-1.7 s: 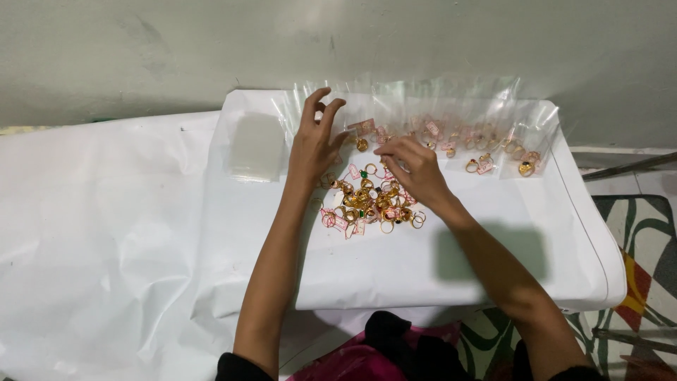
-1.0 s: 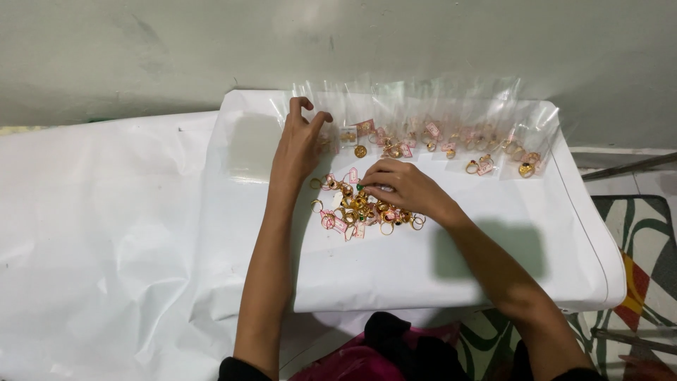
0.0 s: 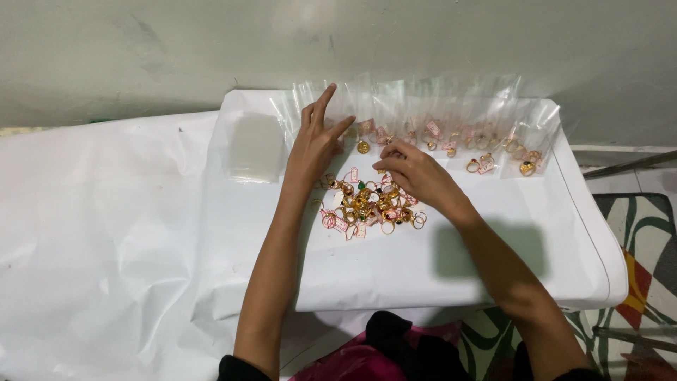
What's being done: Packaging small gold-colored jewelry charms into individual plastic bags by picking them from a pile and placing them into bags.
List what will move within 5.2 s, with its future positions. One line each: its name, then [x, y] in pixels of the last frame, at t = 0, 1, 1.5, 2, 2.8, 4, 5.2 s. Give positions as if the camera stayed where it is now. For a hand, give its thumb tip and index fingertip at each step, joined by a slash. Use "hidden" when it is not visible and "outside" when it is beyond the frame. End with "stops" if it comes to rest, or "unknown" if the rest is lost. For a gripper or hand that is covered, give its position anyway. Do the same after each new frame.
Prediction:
gold flower ring with tag: [382, 170] [389, 152] [396, 133] [412, 128] [410, 125] [396, 141] [393, 154]
small clear plastic bag: hidden [255, 139] [293, 120] [344, 141] [357, 138] [370, 148] [379, 154]
left hand: [336, 135]/[352, 118] [237, 110]/[219, 92] [307, 98]/[296, 90] [354, 135]/[356, 116] [371, 135]/[354, 109] [377, 148]/[375, 130] [393, 166]/[391, 142]
right hand: [392, 170]/[382, 169] [389, 157]/[390, 149] [399, 141]/[401, 132] [416, 132]/[415, 121] [413, 134]/[417, 116] [400, 146]/[401, 138] [400, 146]/[407, 139]

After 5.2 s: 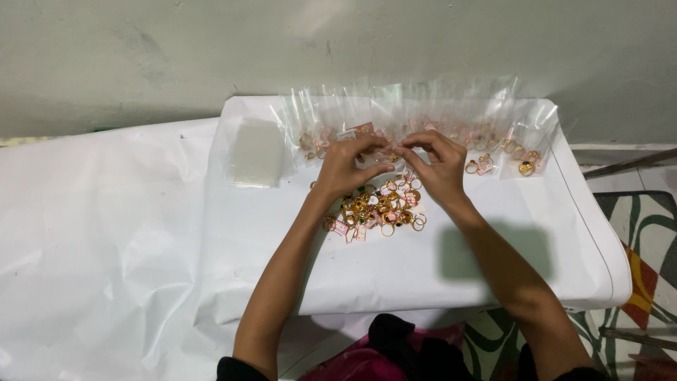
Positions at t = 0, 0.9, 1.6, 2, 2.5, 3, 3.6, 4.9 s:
gold flower ring with tag: [390, 156] [378, 135] [387, 147] [378, 153] [378, 159] [381, 166] [377, 165] [385, 161]
left hand: [391, 168]/[388, 144] [383, 146]/[376, 134] [387, 161]/[384, 143] [389, 158]/[388, 141] [392, 166]/[387, 145] [396, 172]/[392, 151] [390, 166]/[381, 155] [394, 174]/[387, 129]
right hand: [397, 148]/[404, 141] [412, 137]/[417, 122] [422, 127]/[424, 123] [419, 132]/[418, 128] [404, 145]/[410, 142] [399, 151]/[403, 147] [419, 132]/[405, 138] [399, 147]/[406, 134]

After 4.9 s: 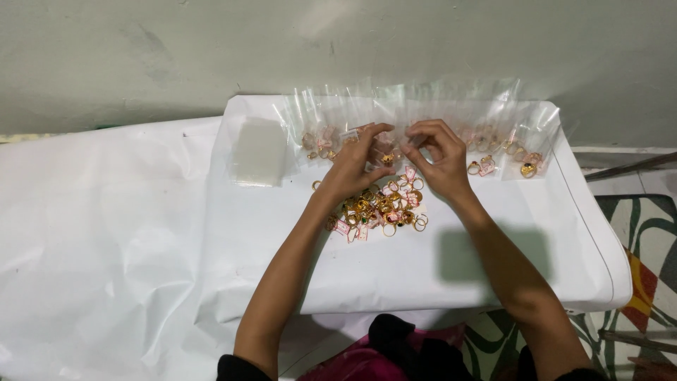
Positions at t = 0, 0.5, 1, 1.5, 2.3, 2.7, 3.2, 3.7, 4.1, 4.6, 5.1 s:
gold flower ring with tag: [387, 160] [377, 156] [367, 153] stops
small clear plastic bag: [385, 150] [359, 140] [366, 142] [365, 138] [362, 135] [362, 135] [362, 135] [362, 135] hidden hidden hidden
thin gold ring with tag: hidden hidden hidden hidden hidden [402, 163] [399, 156] [407, 147] [400, 142] [400, 141] [410, 143]
small clear plastic bag: hidden hidden hidden hidden [259, 151] [257, 151] [253, 151] [267, 127] [357, 144] [372, 152] [362, 144]
left hand: [396, 173]/[389, 128] [366, 143]/[349, 108] [365, 159]/[373, 123] [365, 148]/[372, 138] [258, 146]/[237, 130] [252, 134]/[236, 127] [242, 159]/[233, 150] [256, 105]/[255, 95] [371, 140]/[368, 123] [384, 154]/[384, 153] [370, 136]/[361, 122]
right hand: [401, 146]/[408, 133] [413, 135]/[417, 124] [400, 160]/[398, 152] [398, 158]/[399, 154] [402, 178]/[400, 172] [402, 160]/[399, 158] [403, 150]/[400, 149] [414, 139]/[413, 137] [401, 145]/[402, 132] [404, 142]/[410, 132] [409, 138]/[410, 132]

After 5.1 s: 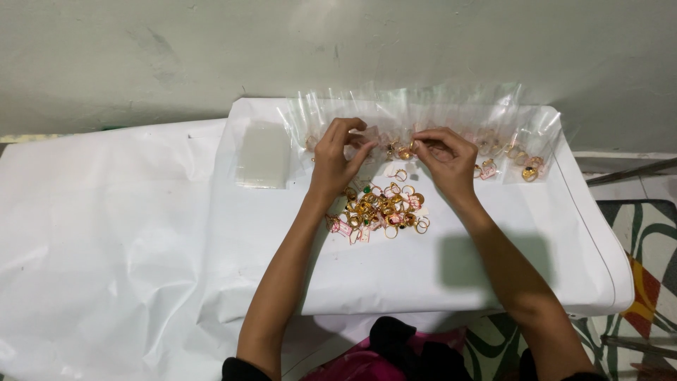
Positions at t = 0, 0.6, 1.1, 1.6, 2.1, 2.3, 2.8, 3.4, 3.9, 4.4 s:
thin gold ring with tag: [414, 146] [420, 130] [423, 126] [408, 119] [385, 102] [390, 93] [384, 99] [364, 124] [363, 130] [357, 125]
small clear plastic bag: [366, 147] [368, 150] [372, 150] [352, 145] [357, 145] [360, 147] [355, 143] [352, 143] [355, 148] [356, 148]
left hand: [374, 139]/[365, 125] [375, 145]/[368, 120] [378, 144]/[376, 134] [356, 128]/[341, 111] [360, 132]/[355, 124] [357, 131]/[347, 124] [350, 126]/[337, 120] [352, 131]/[345, 122] [359, 136]/[357, 127] [355, 134]/[352, 118]
right hand: [412, 142]/[414, 136] [424, 133]/[431, 124] [430, 131]/[432, 119] [416, 123]/[423, 109] [394, 106]/[398, 87] [400, 93]/[403, 80] [390, 101]/[392, 86] [376, 124]/[371, 121] [375, 126]/[369, 128] [362, 147]/[362, 124]

